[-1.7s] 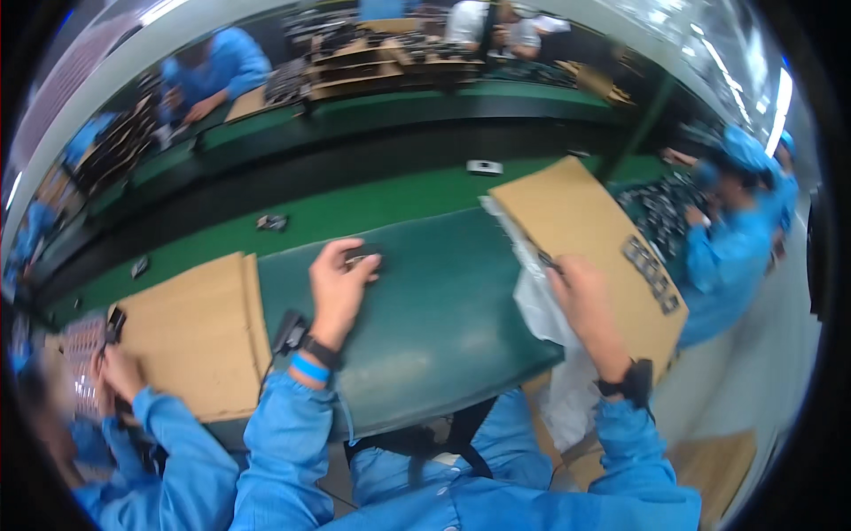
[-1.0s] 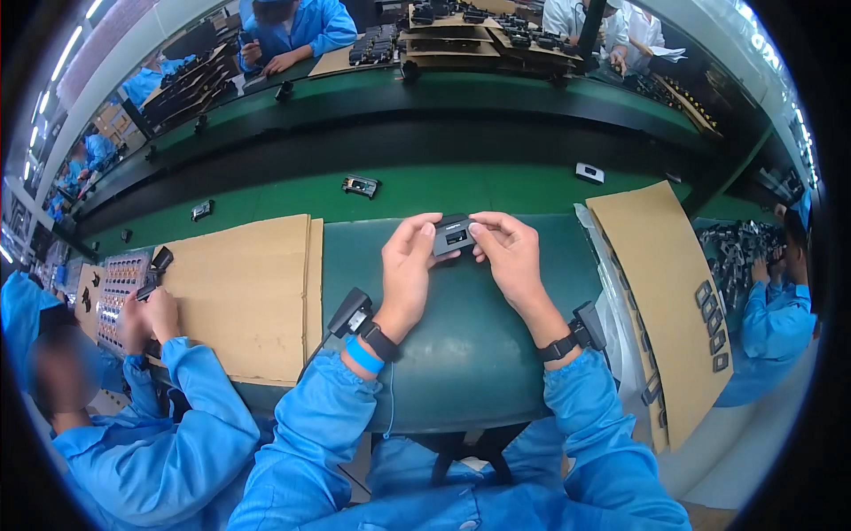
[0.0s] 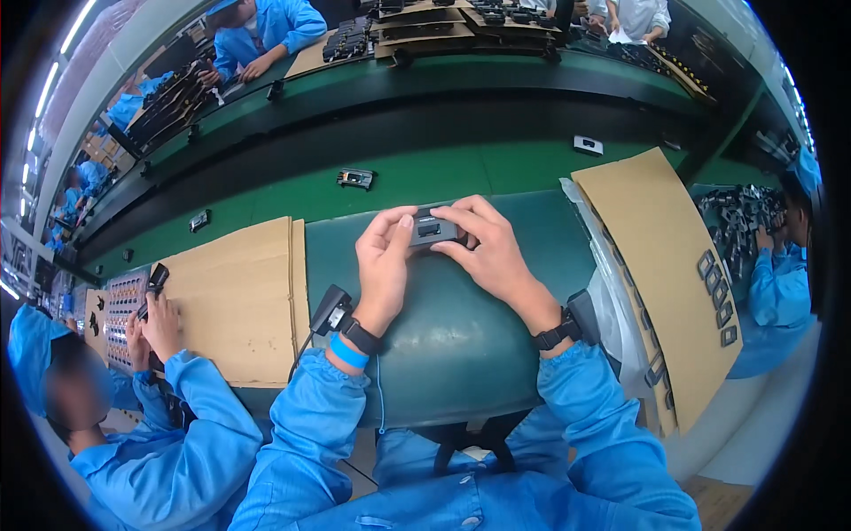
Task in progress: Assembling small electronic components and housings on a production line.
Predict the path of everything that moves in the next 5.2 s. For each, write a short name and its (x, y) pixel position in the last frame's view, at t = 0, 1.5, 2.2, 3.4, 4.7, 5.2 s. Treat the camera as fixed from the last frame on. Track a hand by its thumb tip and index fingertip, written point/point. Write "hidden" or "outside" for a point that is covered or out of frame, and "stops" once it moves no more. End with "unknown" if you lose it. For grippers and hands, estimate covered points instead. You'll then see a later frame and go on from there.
black device body: (432, 228) (434, 229) (432, 226) (504, 158) stops
grey cover with window: (432, 228) (432, 226) (431, 224) (504, 155) stops
black device body: (355, 178) (355, 178) (355, 178) (420, 172) (426, 221) (408, 222)
left hand: (405, 217)/(417, 210) (403, 218)/(413, 206) (413, 225)/(415, 205) (408, 220)/(403, 204) (422, 229)/(417, 207) (407, 227)/(397, 208)
right hand: (441, 247)/(438, 212) (440, 248)/(440, 212) (445, 243)/(440, 210) (424, 182)/(428, 155) (438, 227)/(436, 211) (478, 225)/(472, 208)

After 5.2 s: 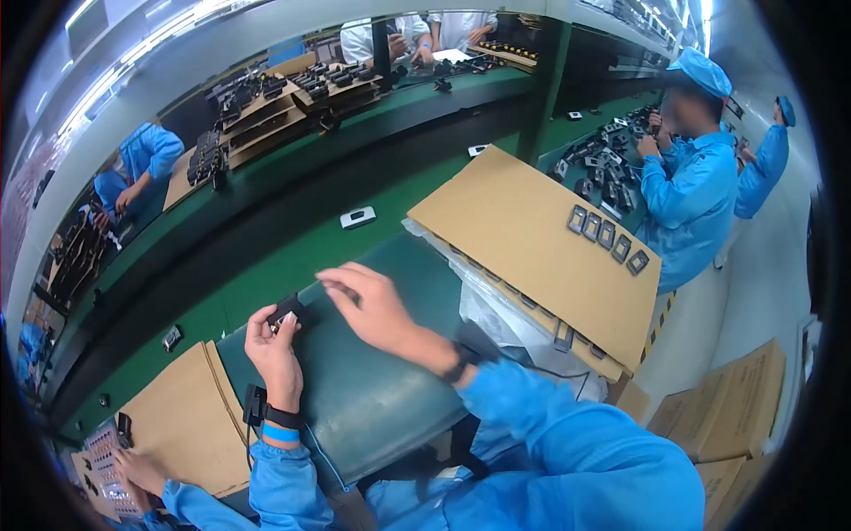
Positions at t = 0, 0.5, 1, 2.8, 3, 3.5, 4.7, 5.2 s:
black device body: (285, 313) (295, 312) (290, 311) (292, 299) (298, 302) (304, 303) (286, 241) (286, 241)
grey cover with window: (577, 219) (582, 221) (497, 268) (299, 304) (301, 304) (304, 302) (285, 238) (285, 238)
left hand: (289, 316)/(276, 304) (301, 312)/(287, 302) (304, 309)/(289, 298) (279, 310)/(281, 296) (286, 312)/(286, 296) (288, 304)/(288, 289) (293, 304)/(303, 301) (288, 311)/(298, 307)
right hand: (334, 295)/(324, 284) (542, 254)/(564, 233) (498, 288)/(494, 277) (313, 293)/(307, 285) (316, 294)/(311, 287) (316, 297)/(307, 281) (347, 475)/(309, 443) unknown

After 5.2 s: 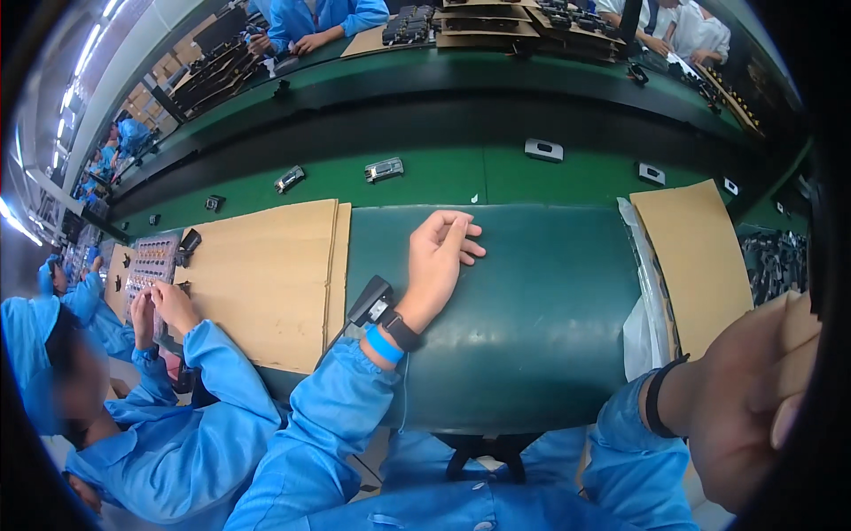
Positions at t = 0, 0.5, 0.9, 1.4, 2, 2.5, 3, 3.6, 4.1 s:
black device body: (384, 170) (384, 170) (384, 170) (384, 170) (384, 170) (384, 170) (433, 168) (578, 258) (555, 240)
left hand: (463, 218)/(472, 220) (464, 215)/(474, 218) (464, 220)/(472, 223) (462, 216)/(472, 220) (466, 214)/(475, 220) (462, 209)/(469, 208) (453, 214)/(447, 201) (474, 230)/(474, 215) (484, 238)/(481, 220)

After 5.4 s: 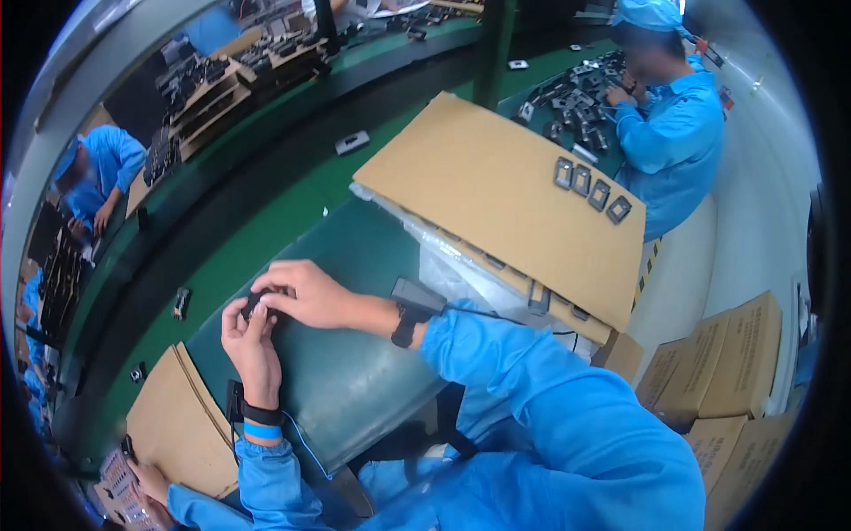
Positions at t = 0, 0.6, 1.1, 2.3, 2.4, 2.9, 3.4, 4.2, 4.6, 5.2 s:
black device body: (258, 304) (257, 307) (255, 311) (246, 303) (250, 298) (264, 289) (273, 294) (301, 211) (315, 174) (315, 174)
grey cover with window: (539, 297) (536, 299) (520, 301) (281, 287) (277, 295) (276, 292) (276, 292) (301, 210) (315, 172) (315, 172)
black device body: (181, 303) (181, 303) (181, 303) (181, 303) (181, 303) (181, 303) (181, 303) (181, 303) (198, 314) (217, 327)
left hand: (259, 307)/(246, 297) (254, 306)/(244, 295) (259, 310)/(247, 300) (245, 305)/(238, 295) (241, 306)/(240, 295) (246, 307)/(249, 290) (248, 306)/(247, 293) (249, 301)/(244, 291) (241, 299)/(228, 298) (255, 307)/(249, 295)
right hand: (266, 301)/(258, 290) (544, 326)/(548, 299) (530, 319)/(531, 310) (277, 268)/(276, 271) (275, 277)/(274, 281) (275, 277)/(274, 281) (278, 293)/(264, 270) (257, 227)/(249, 198) (244, 297)/(225, 266) (272, 292)/(261, 283)

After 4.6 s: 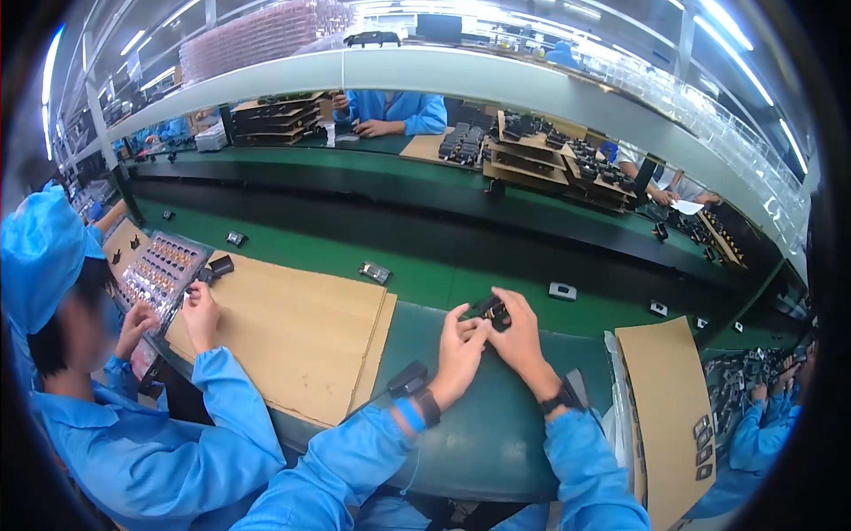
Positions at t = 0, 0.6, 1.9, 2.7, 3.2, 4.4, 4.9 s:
black device body: (493, 313) (502, 339) (500, 334) (499, 341) (504, 343) (495, 336) (504, 335)
grey cover with window: (701, 427) (701, 427) (701, 427) (701, 427) (699, 423) (516, 336) (500, 329)
left hand: (481, 322)/(464, 307) (487, 337)/(491, 326) (513, 335)/(504, 324) (478, 331)/(476, 319) (477, 327)/(478, 317) (490, 329)/(489, 319) (472, 317)/(482, 317)
right hand: (484, 323)/(495, 290) (508, 342)/(504, 327) (523, 332)/(520, 318) (539, 365)/(548, 342) (683, 436)/(695, 432) (521, 340)/(524, 327) (511, 328)/(506, 318)

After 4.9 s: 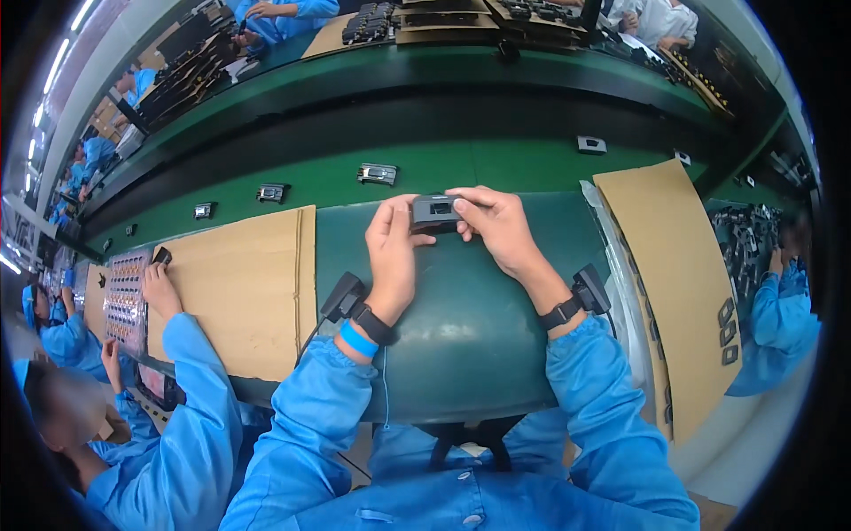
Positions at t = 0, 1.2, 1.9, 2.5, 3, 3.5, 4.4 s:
black device body: (433, 216) (499, 153) (533, 149) stops
grey cover with window: (435, 208) (498, 151) (534, 147) stops
black device body: (378, 174) (378, 174) (394, 238) (407, 247) (437, 227) (393, 255) (473, 232)
left hand: (402, 201)/(418, 198) (439, 207)/(432, 191) (432, 199)/(410, 184) (466, 219)/(456, 204) (450, 223)/(440, 209) (467, 226)/(454, 210) (434, 223)/(424, 203)
right hand: (456, 202)/(447, 191) (516, 150)/(518, 139) (466, 203)/(460, 173) (492, 214)/(485, 193) (469, 220)/(463, 201) (480, 219)/(477, 201) (489, 301)/(491, 268)

